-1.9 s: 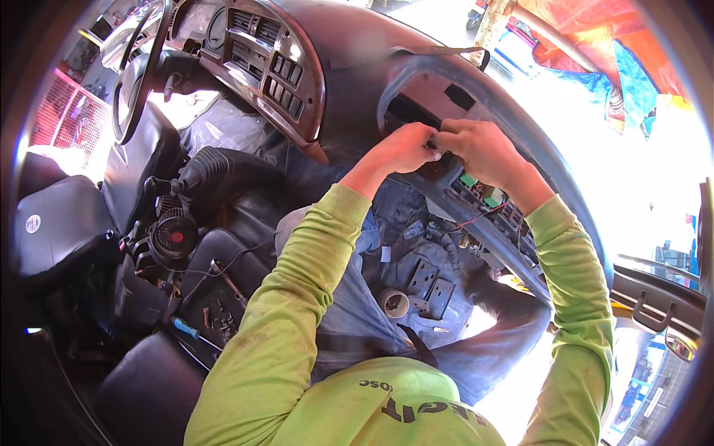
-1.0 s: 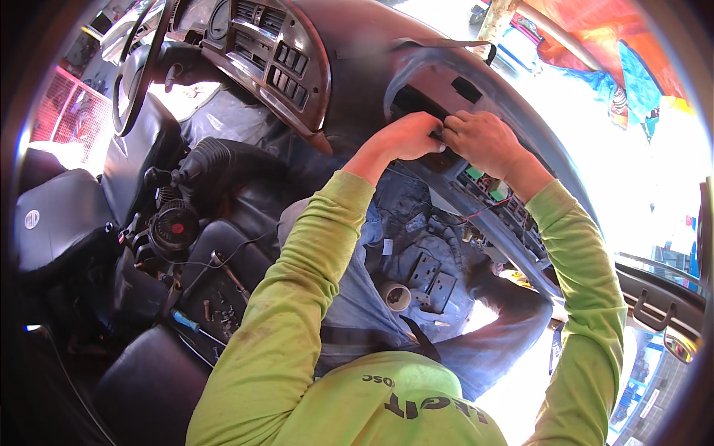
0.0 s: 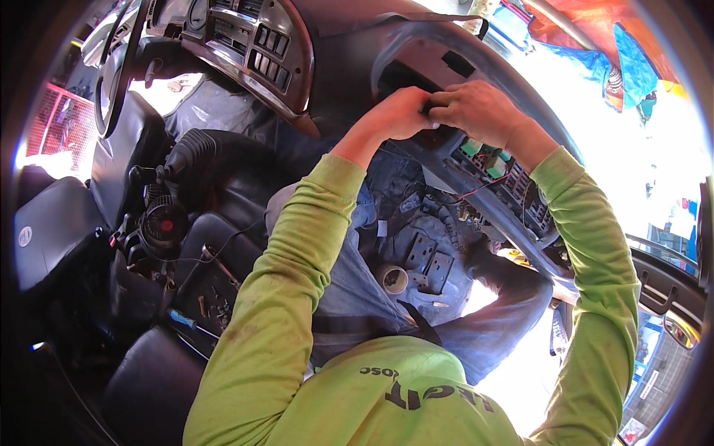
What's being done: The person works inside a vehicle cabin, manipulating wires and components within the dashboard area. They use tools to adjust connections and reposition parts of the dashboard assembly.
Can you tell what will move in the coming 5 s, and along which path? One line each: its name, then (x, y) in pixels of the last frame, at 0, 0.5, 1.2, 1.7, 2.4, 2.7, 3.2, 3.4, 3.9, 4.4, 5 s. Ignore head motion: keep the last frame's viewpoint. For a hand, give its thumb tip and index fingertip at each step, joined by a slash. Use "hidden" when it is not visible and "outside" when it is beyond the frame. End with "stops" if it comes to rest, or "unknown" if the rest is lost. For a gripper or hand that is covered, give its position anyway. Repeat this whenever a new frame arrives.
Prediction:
bundle of thin red and black wires: (430, 109) (432, 112) (436, 113) (434, 113) (433, 115) (434, 113) (437, 111) (435, 111) (425, 115) (425, 137) (416, 139)
left hand: (439, 126)/(437, 113) (437, 126)/(436, 113) (438, 126)/(436, 116) (439, 125)/(435, 115) (438, 130)/(434, 123) (440, 128)/(436, 116) (439, 127)/(437, 117) (437, 126)/(436, 116) (425, 122)/(425, 122) (424, 110)/(425, 109) (416, 125)/(408, 128)
right hand: (454, 119)/(442, 119) (448, 120)/(441, 116) (449, 116)/(446, 111) (444, 115)/(446, 108) (450, 120)/(443, 117) (453, 116)/(447, 115) (447, 117)/(447, 109) (446, 117)/(447, 109) (437, 112)/(438, 109) (442, 159)/(442, 147) (414, 181)/(418, 170)

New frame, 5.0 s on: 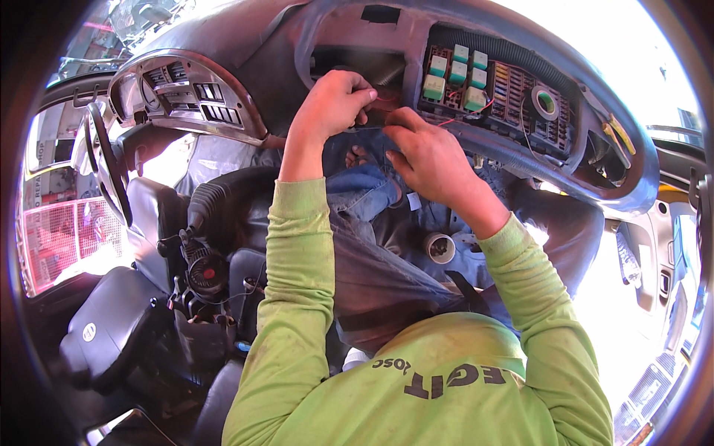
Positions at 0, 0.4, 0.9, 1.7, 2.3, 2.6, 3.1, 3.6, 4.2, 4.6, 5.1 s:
black electrical tape roll with green core: (544, 103) (544, 103) (544, 103) (544, 103) (544, 103) (544, 103) (544, 103) (543, 102) (567, 94) (550, 101) (498, 117)
bundle of thin red and black wires: (379, 108) (383, 101) (380, 99) (387, 102) (386, 94) (389, 93) (378, 84) (379, 81) (381, 87) stops
left hand: (375, 95)/(370, 101) (369, 104)/(363, 104) (369, 94)/(359, 96) (376, 86)/(374, 96) (378, 80)/(376, 84) (382, 85)/(379, 86) (371, 75)/(364, 71) (372, 68)/(363, 73) (378, 76)/(373, 75) (379, 81)/(368, 70) (367, 73)/(356, 78)
right hand: (394, 152)/(394, 139) (394, 159)/(399, 151) (389, 160)/(396, 151) (390, 164)/(398, 155) (391, 162)/(392, 145) (390, 163)/(390, 145) (446, 164)/(447, 135) (546, 124)/(557, 100) (563, 118)/(572, 104) (549, 131)/(563, 112) (501, 153)/(514, 128)

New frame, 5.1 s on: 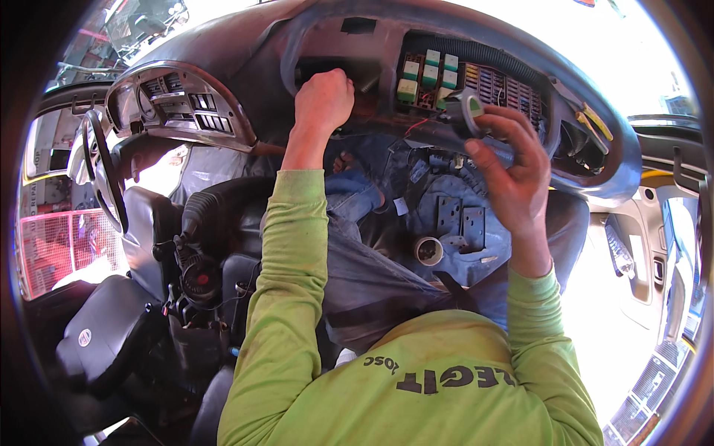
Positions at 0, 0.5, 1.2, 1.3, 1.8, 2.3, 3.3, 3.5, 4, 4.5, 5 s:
black electrical tape roll with green core: (465, 111) (442, 127) (453, 134) (441, 119) (455, 102) (495, 46) (557, 63) (565, 63) outside (525, 29) (522, 57)
bundle of thin red and black wires: (359, 95) (335, 82) stops
left hand: (348, 82)/(339, 86) (398, 118)/(392, 78) (445, 149)/(443, 140) (443, 137)/(435, 134) (453, 119)/(431, 102) (494, 71)/(474, 36) (567, 48)/(542, 44) (561, 50)/(533, 40) (433, 24)/outside (497, 51)/(520, 3) (490, 73)/(515, 24)
right hand: (470, 144)/(480, 120) (450, 147)/(439, 137) (484, 130)/(487, 129) (499, 125)/(498, 127) (541, 132)/(530, 131) (535, 130)/(525, 110) (566, 107)/(550, 66) (541, 110)/(536, 68) (527, 125)/(528, 97) (516, 101)/(501, 71) (518, 88)/(496, 74)

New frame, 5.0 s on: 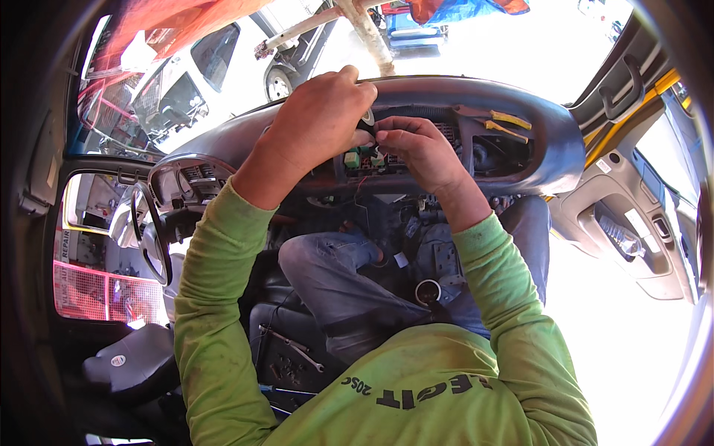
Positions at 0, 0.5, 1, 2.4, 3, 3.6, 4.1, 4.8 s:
black electrical tape roll with green core: (366, 117) (362, 126) (370, 129) (333, 122) (322, 128) (322, 128) (322, 128) hidden
bundle of thin red and black wires: (312, 165) (312, 165) (312, 165) (312, 165) (312, 165) (325, 164) (334, 163) (327, 169)
short strip of black tape: hidden hidden (384, 138) (388, 173) (382, 177) (366, 169) (339, 159) (332, 161)
left hand: (360, 134)/(360, 99) (362, 136)/(366, 114) (362, 135)/(366, 116) (344, 122)/(328, 105) (374, 180)/(368, 177) (330, 159)/(330, 152) (329, 162)/(325, 161) (322, 177)/(320, 171)
right hand: (379, 134)/(368, 132) (382, 151)/(382, 142) (384, 146)/(380, 132) (395, 183)/(386, 151) (387, 180)/(380, 147) (367, 166)/(366, 164) (341, 157)/(341, 156) (341, 152)/(341, 151)

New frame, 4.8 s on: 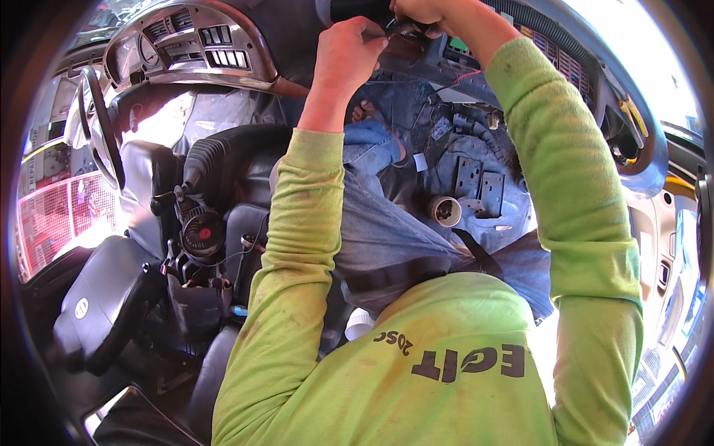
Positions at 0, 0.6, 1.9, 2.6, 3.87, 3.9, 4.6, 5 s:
bundle of thin red and black wires: (388, 33) (391, 31) hidden (405, 27) (388, 24) (388, 24) (405, 30) (408, 28)
left hand: (383, 41)/(379, 33) (385, 39)/(369, 13) (386, 33)/(386, 40) (388, 24)/(383, 24) (385, 34)/(372, 26) (385, 33)/(373, 25) (396, 38)/(382, 25) (392, 32)/(384, 22)
right hand: (415, 18)/(410, 16) (395, 16)/(390, 20) (391, 46)/(395, 50) outside (405, 23)/(395, 17) (406, 23)/(395, 16) (416, 26)/(414, 21) (428, 24)/(420, 15)

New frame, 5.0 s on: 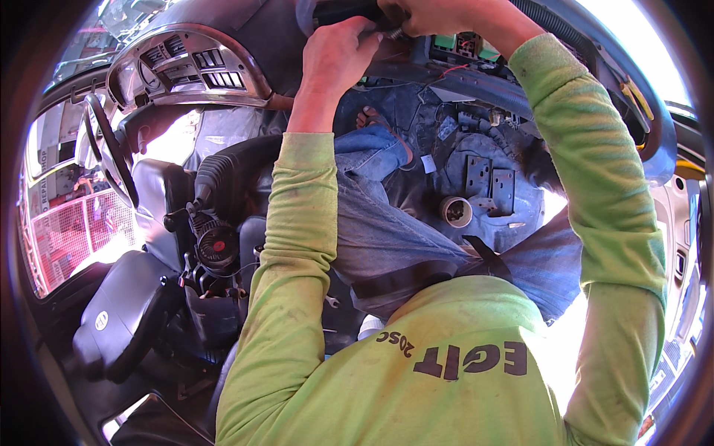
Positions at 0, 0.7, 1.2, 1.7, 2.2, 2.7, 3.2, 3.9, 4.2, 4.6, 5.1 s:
bundle of thin red and black wires: (389, 32) (390, 34) (393, 31) (397, 41) (402, 45) (397, 55) (392, 51) (381, 29) (375, 29) (375, 34) (378, 38)
left hand: (378, 37)/(370, 28) (376, 36)/(367, 28) (375, 34)/(369, 33) (376, 34)/(380, 45) (384, 33)/(383, 44) (392, 37)/(389, 44) (379, 31)/(368, 27) (376, 36)/(367, 27) (375, 34)/(361, 22) (376, 36)/(358, 23) (377, 38)/(360, 29)
right hand: (411, 25)/(403, 16) (414, 25)/(411, 15) (432, 29)/(434, 25) (439, 53)/(440, 49) (448, 58)/(439, 48) (429, 84)/(428, 82) (420, 56)/(422, 50) (400, 22)/(380, 18) (396, 22)/(377, 21) (398, 28)/(377, 22) (395, 33)/(389, 22)

